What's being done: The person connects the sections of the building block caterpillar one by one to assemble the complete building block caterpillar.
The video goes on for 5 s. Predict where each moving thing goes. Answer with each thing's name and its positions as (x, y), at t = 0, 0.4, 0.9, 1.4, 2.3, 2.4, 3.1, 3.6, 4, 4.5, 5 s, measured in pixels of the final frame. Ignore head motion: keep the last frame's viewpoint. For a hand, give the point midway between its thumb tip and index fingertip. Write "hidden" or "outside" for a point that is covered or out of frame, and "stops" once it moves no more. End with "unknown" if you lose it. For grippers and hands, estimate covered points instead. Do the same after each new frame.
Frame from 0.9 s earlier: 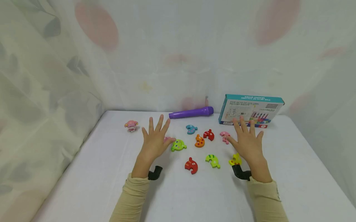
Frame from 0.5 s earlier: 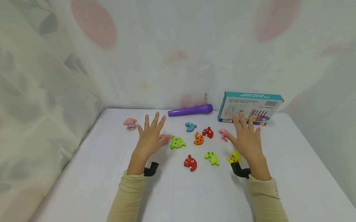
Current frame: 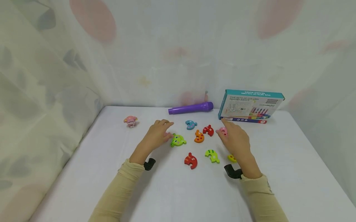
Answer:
green caterpillar head block: (178, 141) (178, 141) (179, 144) (174, 155) (164, 160) stops
red number 2 block: (191, 161) (191, 161) (191, 161) (190, 163) (179, 164) (177, 164) (169, 164) (167, 166) stops
left hand: (170, 130) (177, 139) (175, 144) (170, 156) (161, 160) stops
right hand: (215, 127) (197, 143) (188, 160) (186, 164) (172, 166) (170, 166) (163, 164) (160, 165) (160, 165) (170, 161) (192, 138)

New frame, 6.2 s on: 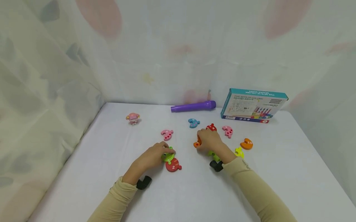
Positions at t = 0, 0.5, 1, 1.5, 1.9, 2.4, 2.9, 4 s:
orange block with red dots: (199, 142) (187, 160) (182, 167) stops
pink block with red dots: (167, 134) (167, 134) (167, 134) (167, 134) (167, 134) (167, 134) (167, 136) (186, 151)
right hand: (195, 145) (180, 161) (176, 169) (175, 168) (173, 147) (163, 135) (161, 138) (179, 153)

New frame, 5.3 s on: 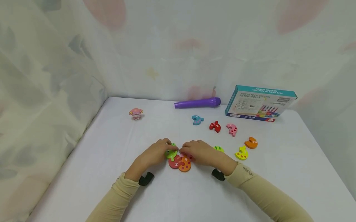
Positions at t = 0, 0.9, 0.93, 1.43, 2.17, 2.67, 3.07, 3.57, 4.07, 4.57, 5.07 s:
lime green striped block: (219, 150) (219, 150) (219, 150) (216, 151) (193, 145) (190, 146) stops
right hand: (181, 157) (209, 145) (210, 146) (210, 155) (187, 147) (183, 148) (184, 148) (188, 142) (193, 122) (191, 121) (190, 125)

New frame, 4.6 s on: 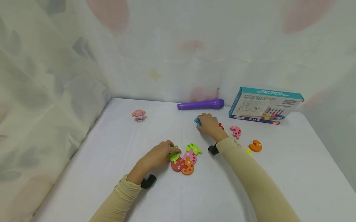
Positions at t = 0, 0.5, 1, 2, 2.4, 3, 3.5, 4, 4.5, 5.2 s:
blue caterpillar block: (199, 122) (199, 128) (201, 145) (202, 151) stops
yellow block with red dots: (248, 153) (248, 153) (248, 153) (248, 153) (248, 153) (246, 156) (244, 156) (223, 155) (214, 153) (211, 153)
right hand: (194, 123) (193, 127) (195, 144) (195, 154) (201, 151) (240, 156) (237, 158) (216, 156) (206, 155) (204, 156)

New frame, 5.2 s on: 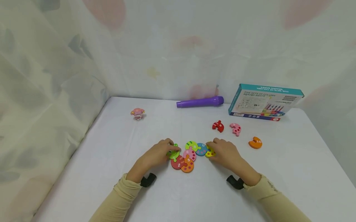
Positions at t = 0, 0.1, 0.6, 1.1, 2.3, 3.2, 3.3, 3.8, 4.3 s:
red striped block: (218, 126) (218, 126) (218, 126) (216, 126) (211, 143) stops
pink block with red dots: (236, 129) (236, 129) (236, 129) (236, 129) (236, 129) (235, 130) (235, 130) (234, 128) (213, 134)
right hand: (204, 154) (204, 154) (208, 141) (212, 127) (206, 145) (225, 133) (229, 132) (229, 128) (206, 134)

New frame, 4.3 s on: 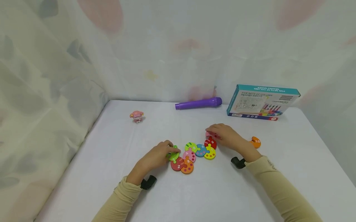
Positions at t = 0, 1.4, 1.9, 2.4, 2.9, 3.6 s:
orange number 10 tail block: (255, 142) hidden (254, 142) (235, 142) (221, 140) (221, 140)
right hand: (205, 135) (226, 136) (249, 144) (229, 143) (215, 140) (216, 138)

